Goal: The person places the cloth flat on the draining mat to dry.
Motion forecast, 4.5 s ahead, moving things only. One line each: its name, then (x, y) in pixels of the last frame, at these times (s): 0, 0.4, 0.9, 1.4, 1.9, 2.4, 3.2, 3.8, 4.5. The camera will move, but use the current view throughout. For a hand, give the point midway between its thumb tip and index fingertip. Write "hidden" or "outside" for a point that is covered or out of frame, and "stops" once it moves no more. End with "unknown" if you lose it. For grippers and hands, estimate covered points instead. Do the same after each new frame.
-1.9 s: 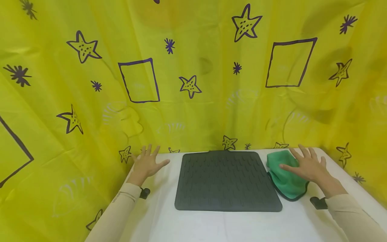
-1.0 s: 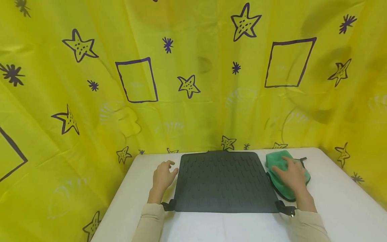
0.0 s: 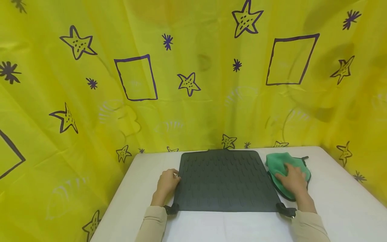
green cloth with dark trim: (288, 173) (287, 174) (286, 173) (283, 172) (277, 165) (270, 159) (253, 158) (238, 162) (225, 172)
right hand: (286, 169) (286, 170) (287, 170) (290, 166) (288, 160) (281, 154) (264, 153) (250, 156) (234, 164)

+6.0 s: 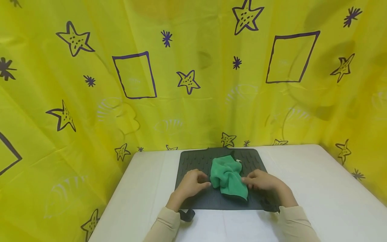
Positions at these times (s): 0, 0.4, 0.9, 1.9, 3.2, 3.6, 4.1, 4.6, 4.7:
left hand: (211, 182) (216, 184) (205, 173) (210, 178) (196, 180) (191, 172) (191, 164) (196, 186) (196, 186)
right hand: (249, 185) (250, 189) (257, 178) (260, 178) (264, 169) (263, 171) (265, 181) (267, 186) (267, 186)

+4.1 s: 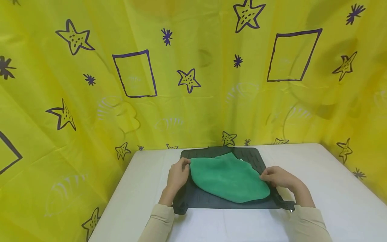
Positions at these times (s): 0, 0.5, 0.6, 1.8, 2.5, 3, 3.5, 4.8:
left hand: (192, 163) (196, 185) (196, 185) (192, 177) (191, 185) (187, 168) (189, 157) (193, 155)
right hand: (265, 180) (268, 185) (268, 186) (266, 186) (268, 188) (264, 174) (249, 164) (250, 159)

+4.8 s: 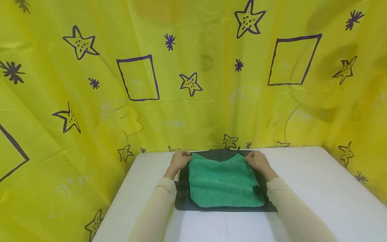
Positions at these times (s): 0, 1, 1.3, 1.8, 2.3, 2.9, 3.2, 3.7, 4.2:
left hand: (194, 157) (196, 153) (198, 154) (197, 157) (195, 161) (195, 188) (197, 187) (193, 185) (192, 188)
right hand: (252, 161) (254, 157) (255, 157) (254, 159) (257, 163) (262, 183) (264, 193) stops

